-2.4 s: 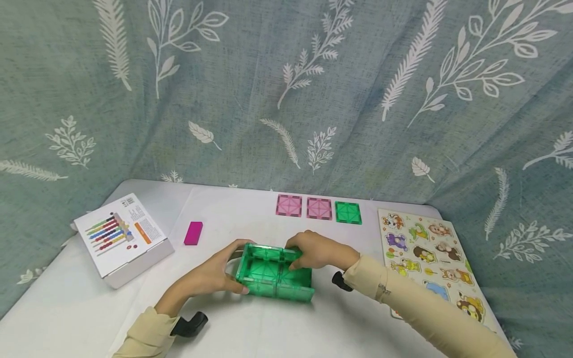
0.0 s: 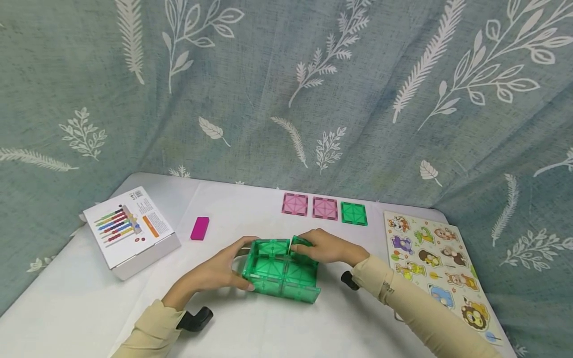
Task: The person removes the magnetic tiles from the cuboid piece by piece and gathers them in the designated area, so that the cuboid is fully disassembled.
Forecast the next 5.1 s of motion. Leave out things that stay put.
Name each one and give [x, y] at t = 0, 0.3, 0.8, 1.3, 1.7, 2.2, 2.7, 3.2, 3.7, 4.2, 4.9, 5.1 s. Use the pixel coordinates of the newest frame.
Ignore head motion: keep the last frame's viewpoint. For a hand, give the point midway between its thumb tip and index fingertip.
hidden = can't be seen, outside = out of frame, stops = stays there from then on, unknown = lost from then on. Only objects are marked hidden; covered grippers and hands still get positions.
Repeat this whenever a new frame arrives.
green square magnetic tile: [304, 250] [308, 250] [315, 242] [302, 234] [295, 235] [292, 231] stops
right hand: [286, 252] [295, 245] [303, 234] [290, 222] [288, 226] [286, 225] [285, 225] [287, 223] [290, 228] [273, 281] [277, 294] [276, 295]

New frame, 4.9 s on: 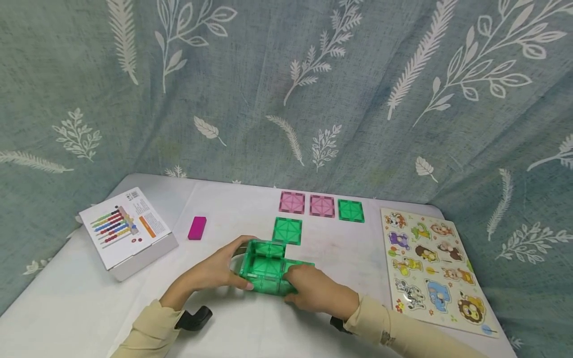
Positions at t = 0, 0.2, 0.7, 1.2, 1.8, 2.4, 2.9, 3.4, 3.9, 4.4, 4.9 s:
green square magnetic tile: [288, 288] [287, 289] [286, 289] [292, 289] [303, 275] [323, 232] [318, 231] [319, 231] [320, 233] stops
right hand: [274, 292] [274, 293] [274, 295] [277, 296] [290, 282] [308, 235] [305, 227] [301, 231] [304, 234] [305, 235] [294, 243]

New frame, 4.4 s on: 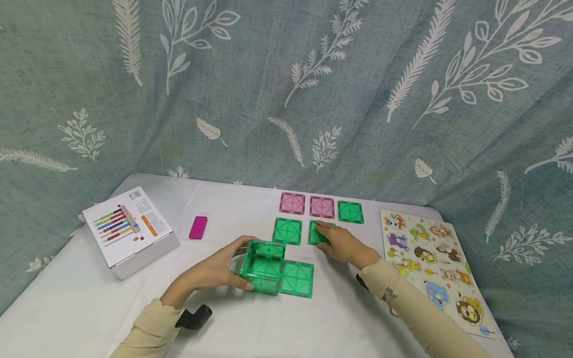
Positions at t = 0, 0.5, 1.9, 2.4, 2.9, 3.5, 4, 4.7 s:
green square magnetic tile: [296, 278] [296, 278] [293, 278] [295, 277] [304, 277] [348, 254] [362, 240] [356, 239]
right hand: [305, 235] [294, 243] [281, 278] [281, 275] [291, 264] [337, 235] [354, 225] [348, 227]

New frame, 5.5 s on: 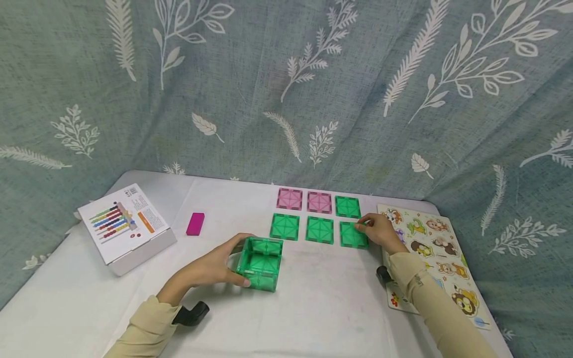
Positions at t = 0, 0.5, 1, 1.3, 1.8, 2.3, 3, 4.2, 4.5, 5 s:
green square magnetic tile: [266, 247] [266, 247] [265, 246] [267, 252] [264, 264] [260, 270] [270, 261] [280, 255] stops
green square magnetic tile: [259, 281] [259, 281] [258, 282] [259, 288] [258, 303] [259, 311] [258, 316] stops
green square magnetic tile: [244, 258] [244, 258] [244, 259] [244, 264] [243, 276] [244, 284] [243, 289] stops
green square magnetic tile: [263, 266] [263, 266] [262, 266] [263, 273] [262, 286] [263, 294] stops
left hand: [243, 259] [236, 260] [237, 261] [238, 266] [238, 277] [238, 286] stops
right hand: [346, 224] [345, 215] [280, 232] [257, 248] [248, 268] [246, 273] [252, 265] [267, 244] [268, 246] [267, 249]

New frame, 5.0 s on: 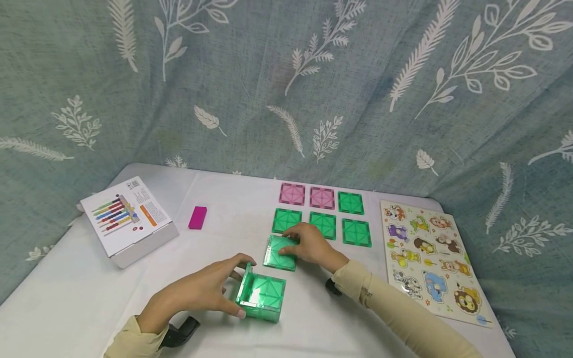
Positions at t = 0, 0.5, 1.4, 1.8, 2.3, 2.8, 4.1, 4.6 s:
green square magnetic tile: [261, 313] [261, 313] [258, 312] [255, 312] [255, 314] [255, 329] [325, 253] [323, 254]
right hand: [269, 244] [269, 243] [240, 317] [242, 317] [243, 318] [242, 329] [309, 256] [306, 251]

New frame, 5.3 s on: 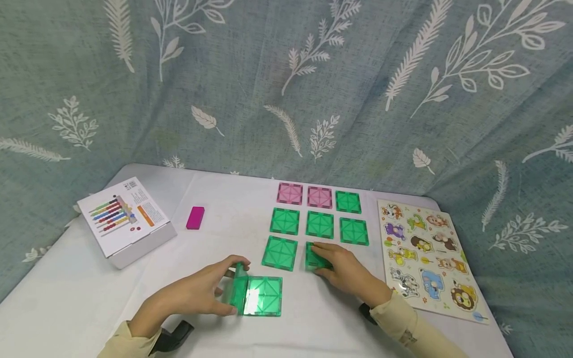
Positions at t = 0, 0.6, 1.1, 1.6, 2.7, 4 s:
green square magnetic tile: [238, 289] [235, 290] [231, 292] [231, 293] [243, 292] [273, 298]
green square magnetic tile: [263, 296] [264, 295] [265, 294] [266, 293] [278, 298] [358, 264]
left hand: [235, 286] [228, 288] [222, 294] [220, 293] [236, 293] [268, 302]
right hand: [301, 258] [302, 260] [302, 261] [282, 272] [266, 297] [342, 264]

